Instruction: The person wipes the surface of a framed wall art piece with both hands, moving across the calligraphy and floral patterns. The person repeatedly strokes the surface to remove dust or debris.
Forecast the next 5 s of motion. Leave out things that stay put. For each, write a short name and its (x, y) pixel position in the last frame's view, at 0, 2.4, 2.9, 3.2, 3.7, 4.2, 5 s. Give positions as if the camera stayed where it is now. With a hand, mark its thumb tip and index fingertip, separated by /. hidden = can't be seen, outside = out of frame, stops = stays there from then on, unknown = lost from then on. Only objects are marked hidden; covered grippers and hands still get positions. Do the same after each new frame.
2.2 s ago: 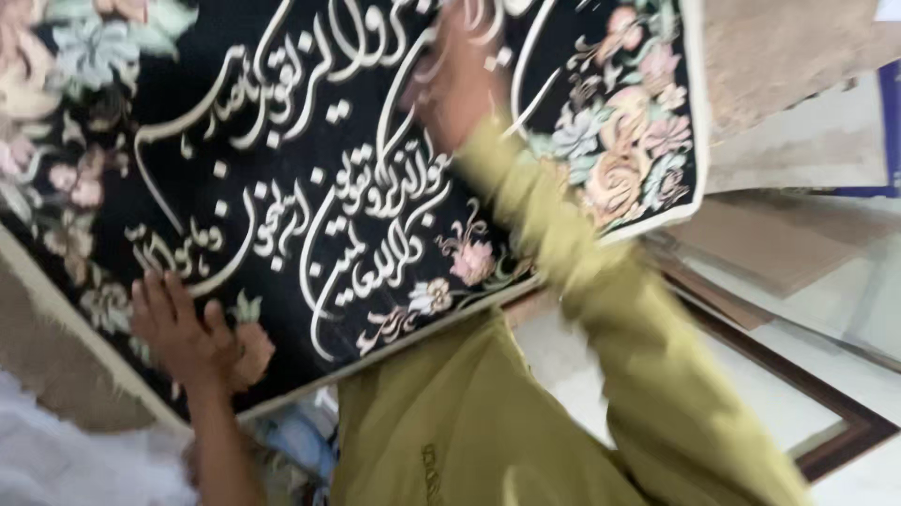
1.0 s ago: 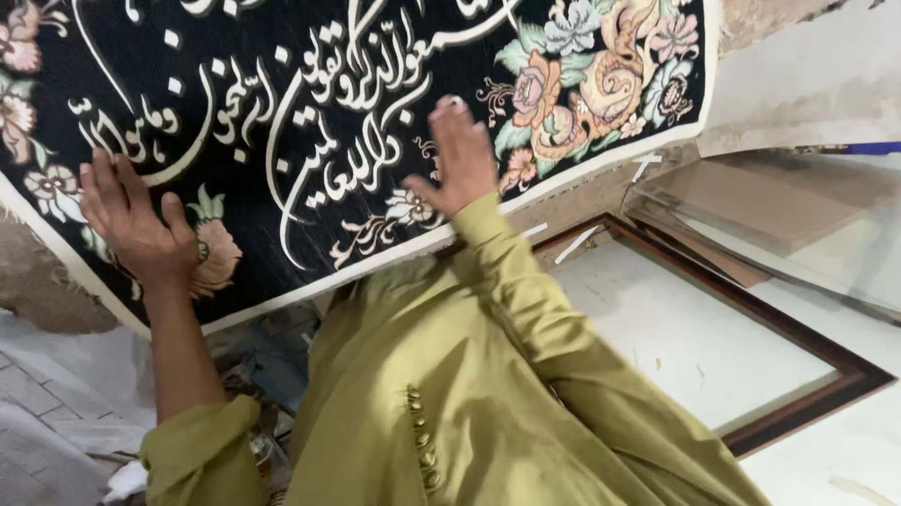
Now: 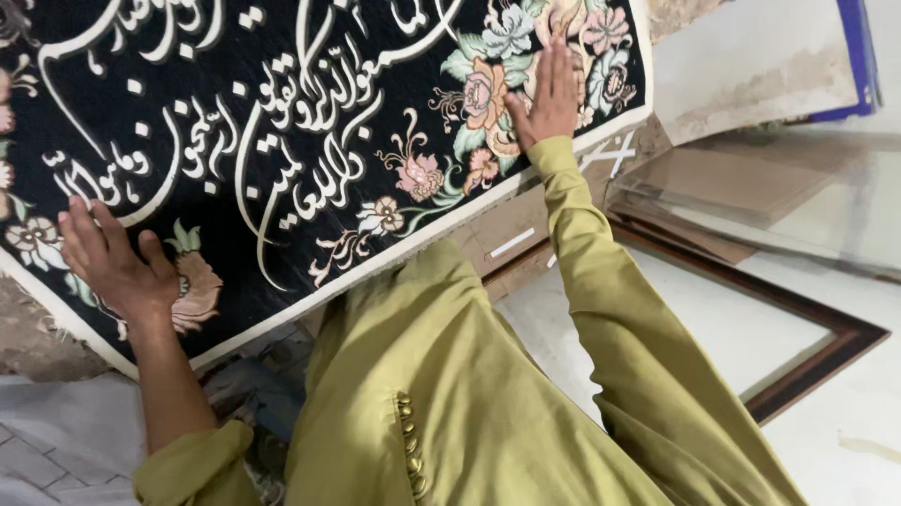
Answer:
left hand: (143, 225)/(99, 198) (253, 229)/(196, 210) (241, 214)/(185, 196) (239, 209)/(183, 189) (238, 198)/(183, 178) (236, 192)/(181, 171) (223, 184)/(164, 162)

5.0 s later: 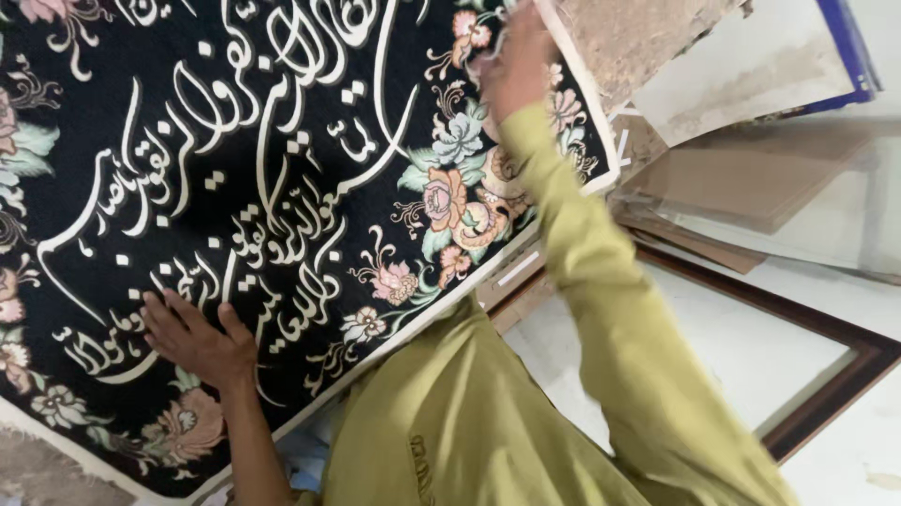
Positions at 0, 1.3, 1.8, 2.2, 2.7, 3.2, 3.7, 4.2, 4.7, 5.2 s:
left hand: (220, 301)/(165, 289) (207, 293)/(149, 278) (204, 293)/(147, 279) (200, 295)/(142, 281) (207, 292)/(149, 279) (206, 292)/(148, 279) (210, 293)/(151, 276) (219, 281)/(162, 267) (243, 267)/(183, 255) (246, 268)/(191, 251)
right hand: (463, 72)/(503, 15) (597, 113)/(599, 118) (593, 117)/(605, 113) (457, 158)/(506, 112) (525, 132)/(574, 95) (555, 141)/(596, 98) (438, 227)/(456, 169) (540, 117)/(594, 82) (498, 168)/(531, 122) (379, 236)/(357, 168)

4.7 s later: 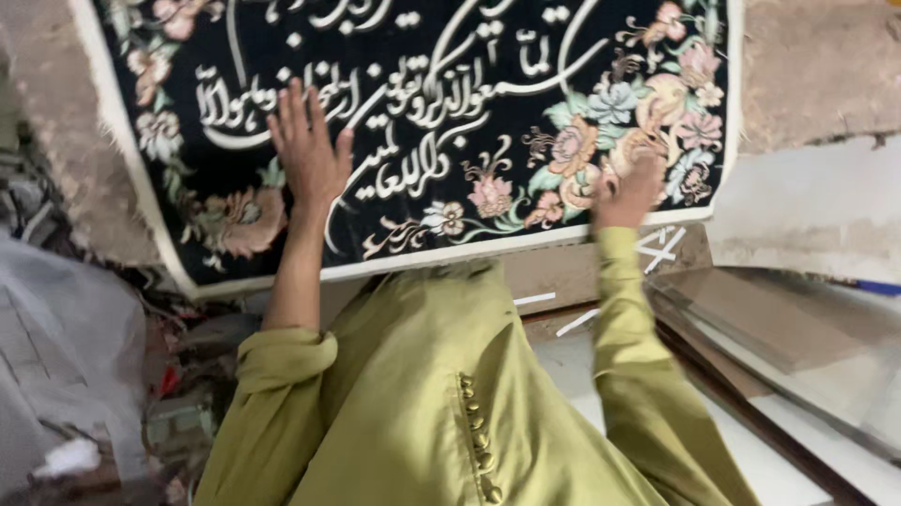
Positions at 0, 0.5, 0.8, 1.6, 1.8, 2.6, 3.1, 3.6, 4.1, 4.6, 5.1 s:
black calligraphy tapestry with floral border: (415, 35) (415, 35) (415, 35) (415, 35) (430, 0) (414, 7) (399, 84) (413, 90) (370, 85) (319, 83) (251, 85)
left hand: (347, 131)/(308, 90) (351, 132)/(316, 90) (350, 131)/(317, 89) (286, 179)/(270, 156) (210, 230)/(196, 221) (210, 239)/(194, 217) (195, 252)/(191, 231) (188, 230)/(183, 200) (221, 232)/(212, 197) (242, 210)/(237, 174) (361, 217)/(317, 181)
right hand: (594, 176)/(645, 149) (470, 172)/(488, 104) (407, 289)/(382, 242) (407, 240)/(402, 188) (414, 233)/(411, 182) (391, 208)/(382, 151) (615, 158)/(657, 116) (498, 192)/(540, 128) (320, 264)/(354, 185) (313, 244)/(324, 183) (419, 159)/(443, 111)

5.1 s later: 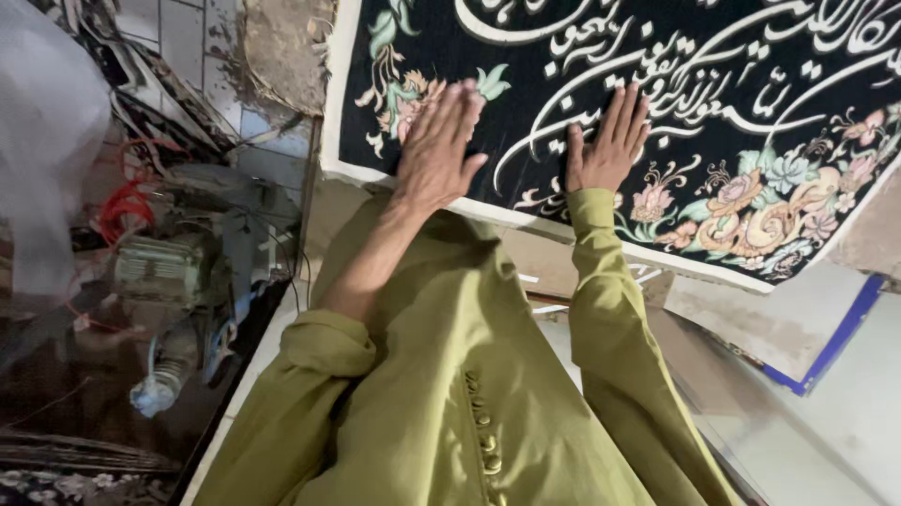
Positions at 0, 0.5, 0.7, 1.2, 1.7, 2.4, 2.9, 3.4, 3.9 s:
black calligraphy tapestry with floral border: (655, 35) (655, 35) (655, 35) (655, 35) (655, 35) (655, 35) (655, 35) (636, 13) (646, 19)
left hand: (488, 152)/(463, 92) (529, 165)/(511, 97) (477, 145)/(456, 88) (514, 118)/(487, 53) (472, 115)/(432, 49) (481, 169)/(447, 108) (433, 160)/(388, 100) (353, 114)/(344, 132) (343, 112)/(338, 131)
right hand: (570, 124)/(619, 89) (571, 123)/(626, 88) (573, 126)/(627, 90) (573, 124)/(628, 89) (575, 122)/(633, 89) (578, 121)/(634, 85) stops

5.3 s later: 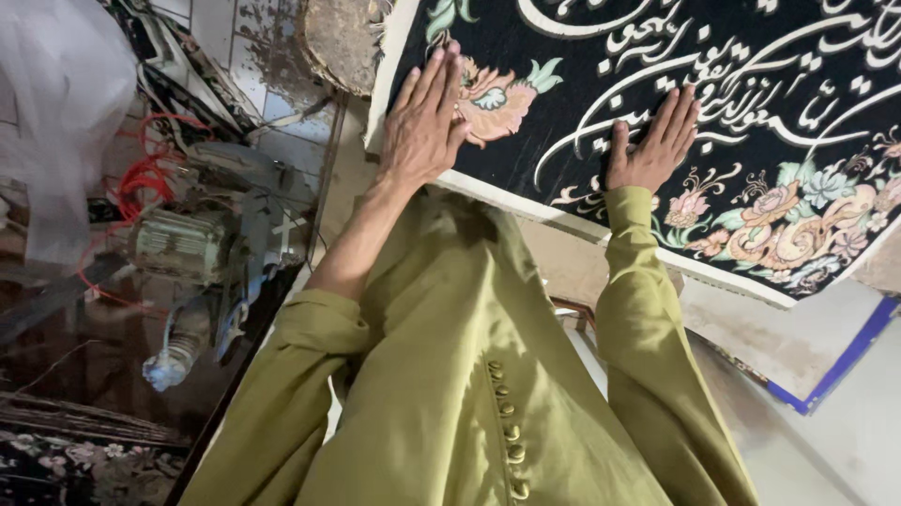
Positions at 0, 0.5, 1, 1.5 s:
left hand: (479, 126)/(465, 57) (492, 137)/(474, 66) (401, 65)/(397, 23) (396, 77)/(388, 22)

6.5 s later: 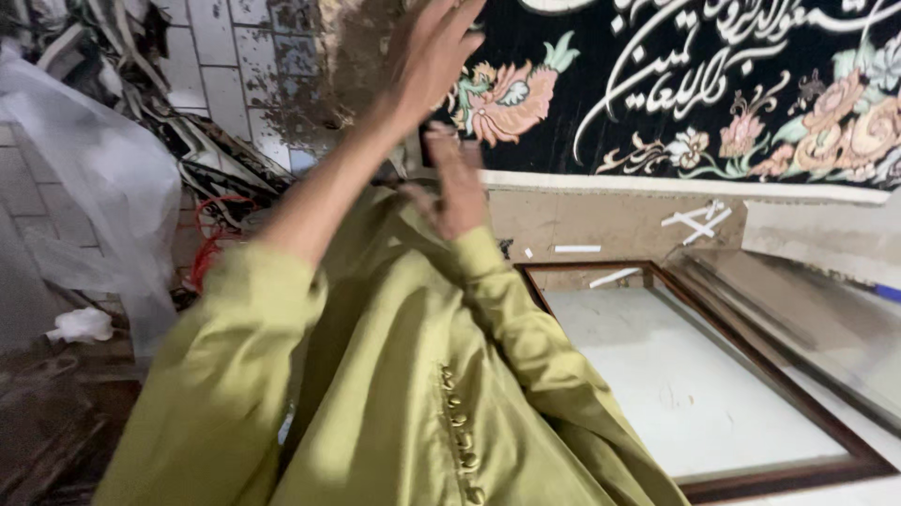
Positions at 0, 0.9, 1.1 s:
right hand: (404, 181)/(435, 124) (446, 154)/(470, 100) (450, 141)/(485, 86)

